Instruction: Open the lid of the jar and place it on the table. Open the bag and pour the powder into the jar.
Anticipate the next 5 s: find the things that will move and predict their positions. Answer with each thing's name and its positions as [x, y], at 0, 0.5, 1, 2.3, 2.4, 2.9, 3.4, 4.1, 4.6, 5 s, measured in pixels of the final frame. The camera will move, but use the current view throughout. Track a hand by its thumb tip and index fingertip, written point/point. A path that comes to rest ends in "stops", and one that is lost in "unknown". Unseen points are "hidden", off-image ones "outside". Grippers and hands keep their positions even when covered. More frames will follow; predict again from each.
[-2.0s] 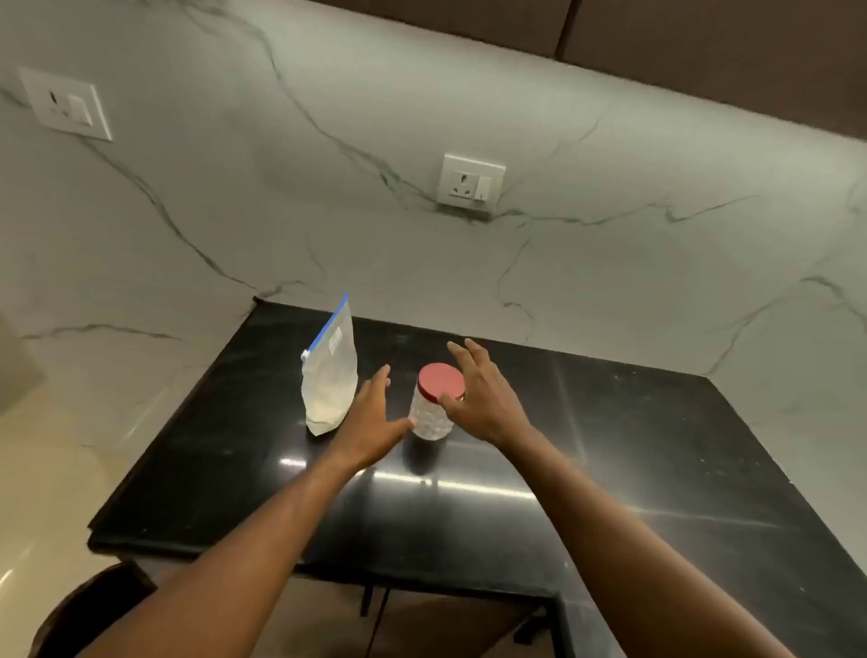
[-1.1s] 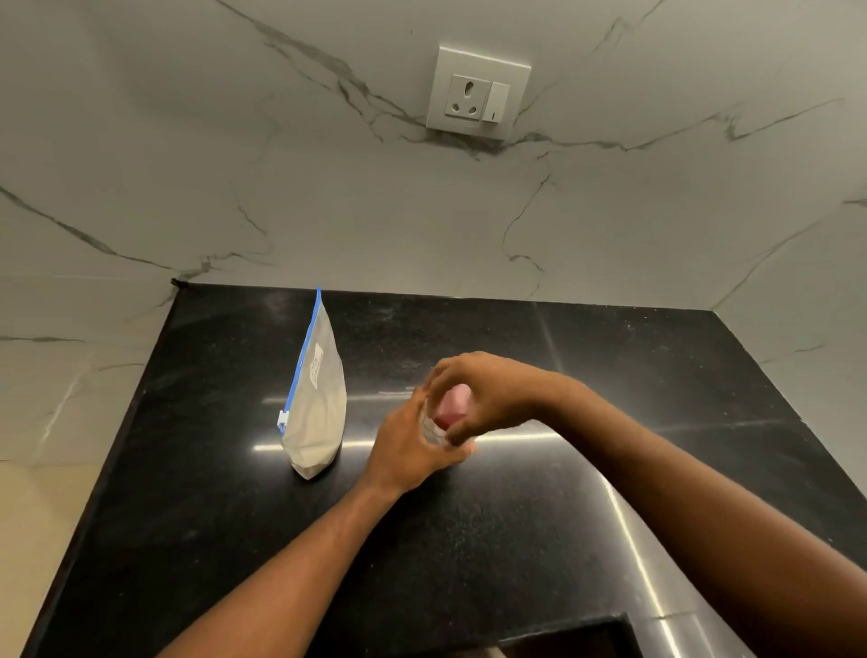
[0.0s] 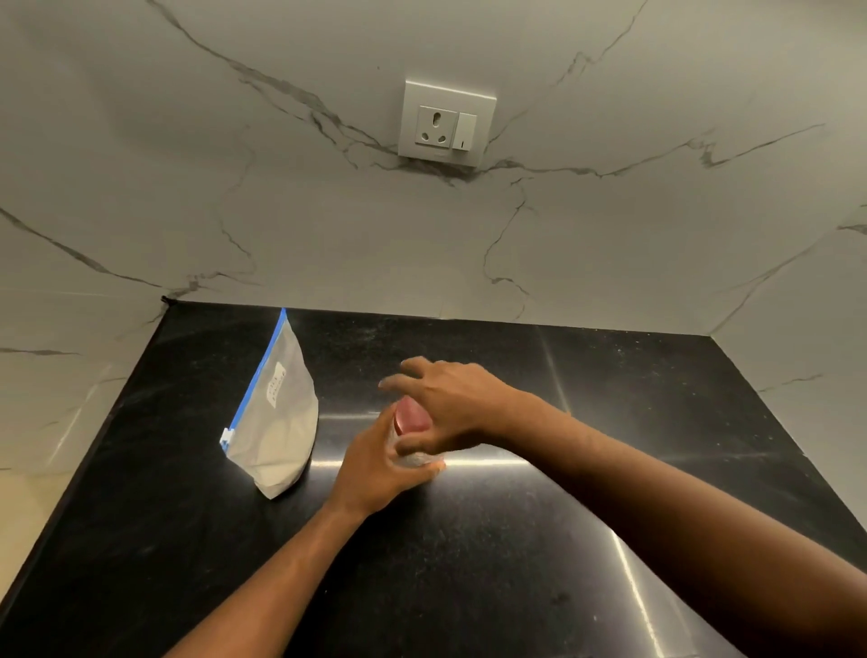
red jar lid: [417, 415] [437, 391] [487, 433] stops
clear plastic bag with blue zipper: [275, 410] [275, 410] [275, 410] [275, 448] [274, 445] [278, 423] [273, 425] [283, 442] [323, 363] [442, 291]
left hand: [446, 463]/[419, 408] [449, 466]/[420, 404] [459, 462]/[409, 404] [229, 461]/[218, 455] [227, 458]/[216, 453] [217, 458]/[211, 448] [251, 384]/[259, 375] [319, 356]/[300, 392] [328, 301]/[317, 332] [481, 210]/[466, 236]
right hand: [393, 444]/[389, 384] [440, 424]/[409, 367] [468, 458]/[496, 458] [225, 443]/[204, 435] [241, 434]/[205, 429] [313, 336]/[295, 324] [266, 369]/[275, 386] [310, 381]/[308, 390] [375, 340]/[368, 345] [518, 306]/[498, 315]

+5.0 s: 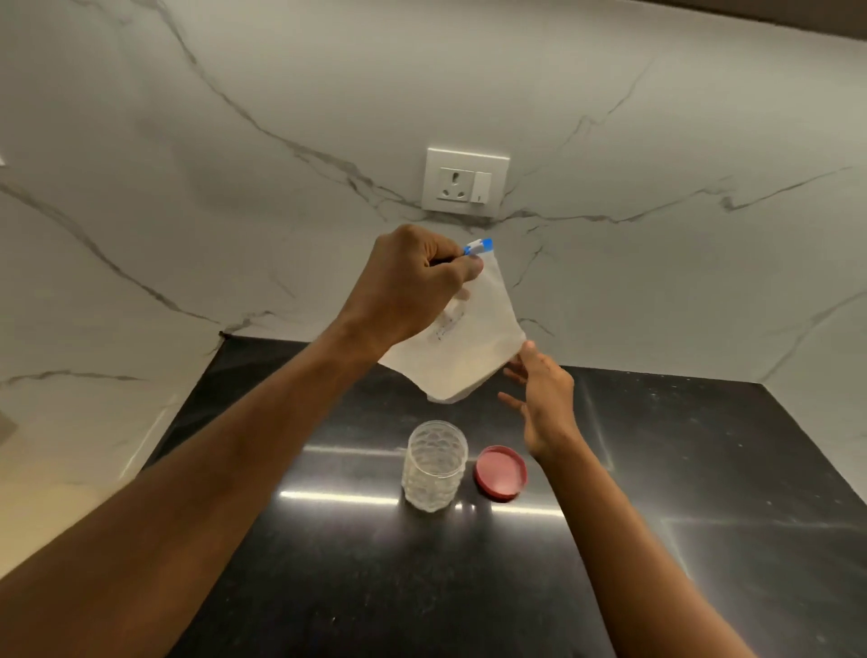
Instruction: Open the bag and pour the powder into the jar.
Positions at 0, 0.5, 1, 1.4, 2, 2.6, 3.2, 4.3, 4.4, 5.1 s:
clear plastic bag with blue zipper: [458, 330] [532, 380] [539, 400] [522, 399] [514, 397] [500, 399] stops
left hand: [476, 256]/[465, 279] [510, 324]/[518, 337] [473, 375]/[478, 376] [450, 380]/[453, 377] [438, 386]/[442, 382] [425, 392]/[427, 385] [412, 390]/[417, 388] stops
right hand: [527, 344]/[509, 353] [626, 371]/[606, 385] [649, 356]/[633, 376] [623, 343]/[621, 361] [613, 325]/[607, 344] [582, 335]/[593, 346] [557, 338]/[571, 340] [546, 332]/[565, 334] [546, 333]/[565, 335] [537, 334]/[559, 333]

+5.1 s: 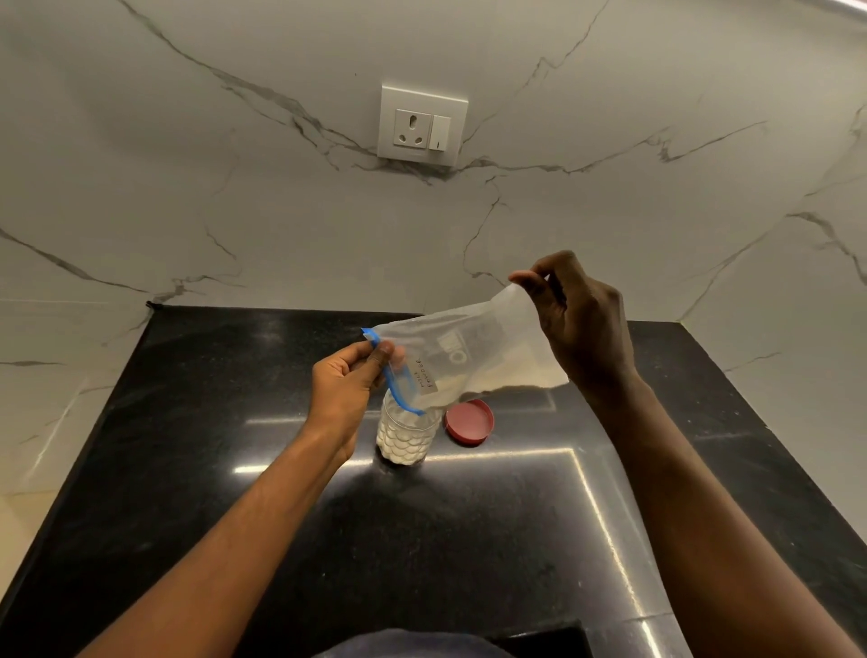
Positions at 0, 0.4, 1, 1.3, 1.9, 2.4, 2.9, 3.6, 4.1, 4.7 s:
clear plastic bag with blue zipper: [469, 350] [469, 349] [465, 349] [464, 349] [463, 350] [464, 342] [458, 348] [458, 341] [444, 351] [446, 350]
left hand: [387, 349]/[391, 339] [389, 348]/[392, 339] [388, 345]/[391, 339] [386, 347]/[389, 342] [388, 352]/[389, 347] [388, 351]/[388, 347] [389, 353]/[389, 349] [389, 352]/[387, 348] [380, 360]/[380, 357] [367, 362]/[372, 358]
right hand: [517, 280]/[535, 279] [517, 280]/[537, 278] [513, 280]/[533, 277] [509, 286]/[527, 280] [503, 278]/[525, 277] [502, 268]/[522, 266] [493, 271]/[515, 270] [481, 261]/[505, 261] [452, 274]/[477, 267] [520, 368]/[519, 353]

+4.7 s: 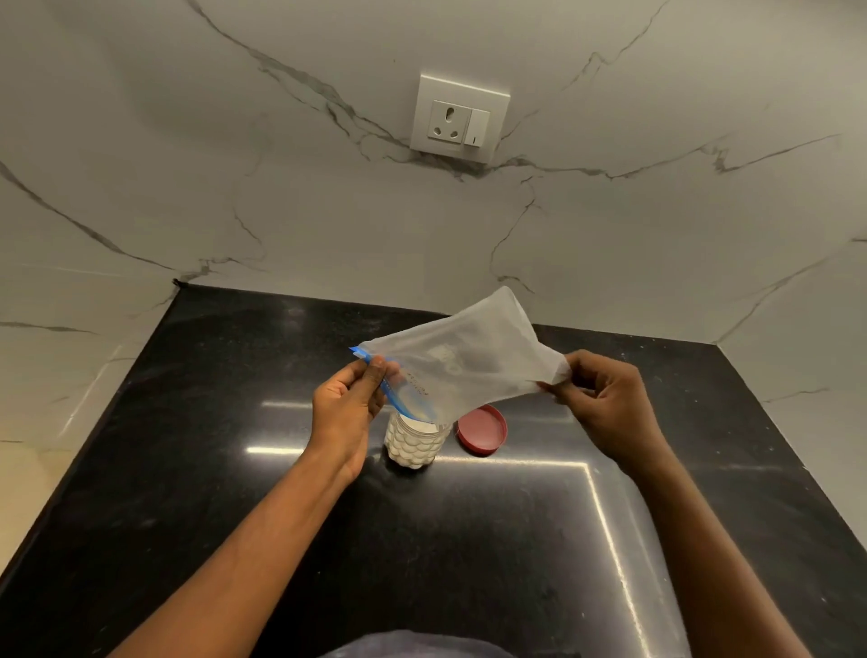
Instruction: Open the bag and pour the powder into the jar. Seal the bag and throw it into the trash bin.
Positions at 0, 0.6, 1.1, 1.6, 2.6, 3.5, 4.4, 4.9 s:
clear plastic bag with blue zipper: [463, 357] [449, 355] [451, 374] [451, 353] [464, 361] [477, 360] [452, 432] [440, 435]
left hand: [381, 362]/[386, 357] [373, 367]/[380, 360] [372, 368]/[382, 363] [372, 365]/[381, 361] [383, 360]/[392, 357] [382, 327]/[387, 327] [463, 302]/[465, 304] [471, 306]/[479, 322]
right hand: [541, 383]/[541, 368] [525, 380]/[524, 372] [534, 373]/[536, 370] [528, 369]/[521, 357] [515, 326]/[515, 313] [529, 381]/[539, 355] [494, 291]/[482, 310] [488, 304]/[481, 328]

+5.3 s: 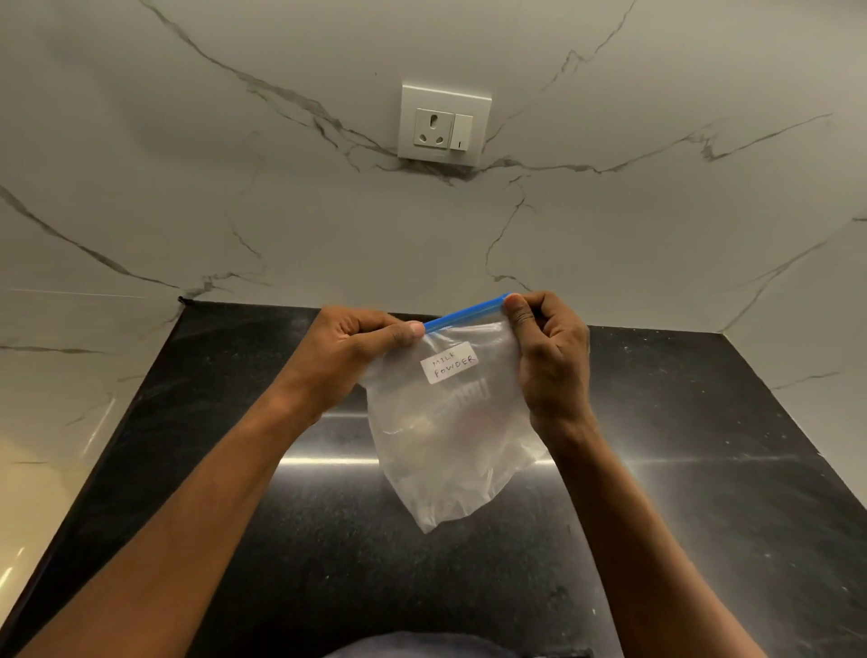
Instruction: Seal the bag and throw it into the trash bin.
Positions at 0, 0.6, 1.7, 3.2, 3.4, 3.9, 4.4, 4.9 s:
clear plastic bag with blue zipper: [450, 410] [454, 402] [439, 386] [402, 376] [385, 365] [403, 379] [413, 398] [399, 423]
left hand: [420, 321]/[427, 337] [387, 318]/[398, 323] [395, 395]/[408, 358] [420, 356]/[428, 354] [398, 356]/[413, 354] [393, 360]/[398, 352] [377, 385]/[400, 376] [391, 422]/[385, 397]
right hand: [514, 296]/[502, 315] [524, 283]/[512, 302] [491, 381]/[478, 357] [412, 392]/[423, 332] [408, 395]/[405, 331] [413, 368]/[403, 360] [440, 400]/[418, 392] [448, 397]/[419, 385]

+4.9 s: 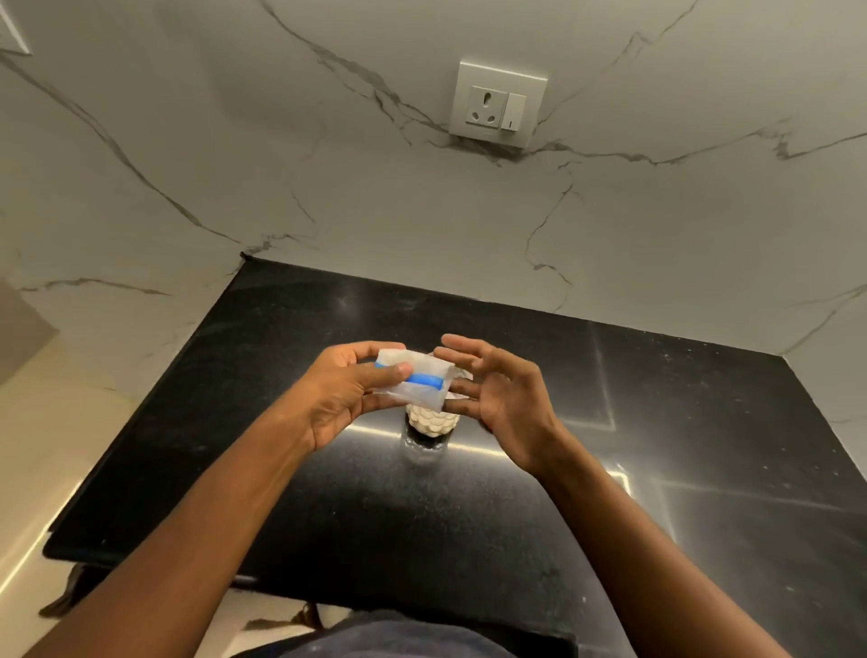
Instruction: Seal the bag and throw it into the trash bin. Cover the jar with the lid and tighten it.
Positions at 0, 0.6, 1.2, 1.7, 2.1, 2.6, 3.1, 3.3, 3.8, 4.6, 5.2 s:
red jar lid: [489, 415] [489, 415] [489, 415] [489, 415] [489, 415] [489, 415] [489, 415] [489, 415] [489, 415] [515, 352] [443, 373]
clear plastic bag with blue zipper: [415, 379] [273, 455] outside [76, 568] [130, 573] [130, 573] [130, 573] [130, 573] hidden hidden hidden
left hand: [406, 374]/[405, 353] [258, 455]/[250, 438] outside outside [47, 617]/[54, 613] outside outside [112, 570]/[117, 565] [424, 461]/[385, 391] [461, 430]/[424, 385] [459, 427]/[420, 389]
right hand: [463, 359]/[438, 346] [281, 454]/[281, 459] outside [74, 582]/[87, 575] [135, 586]/[139, 585] outside [63, 562]/[61, 565] [247, 533]/[251, 530] [490, 447]/[492, 426] [499, 351]/[518, 333] [429, 400]/[436, 342]

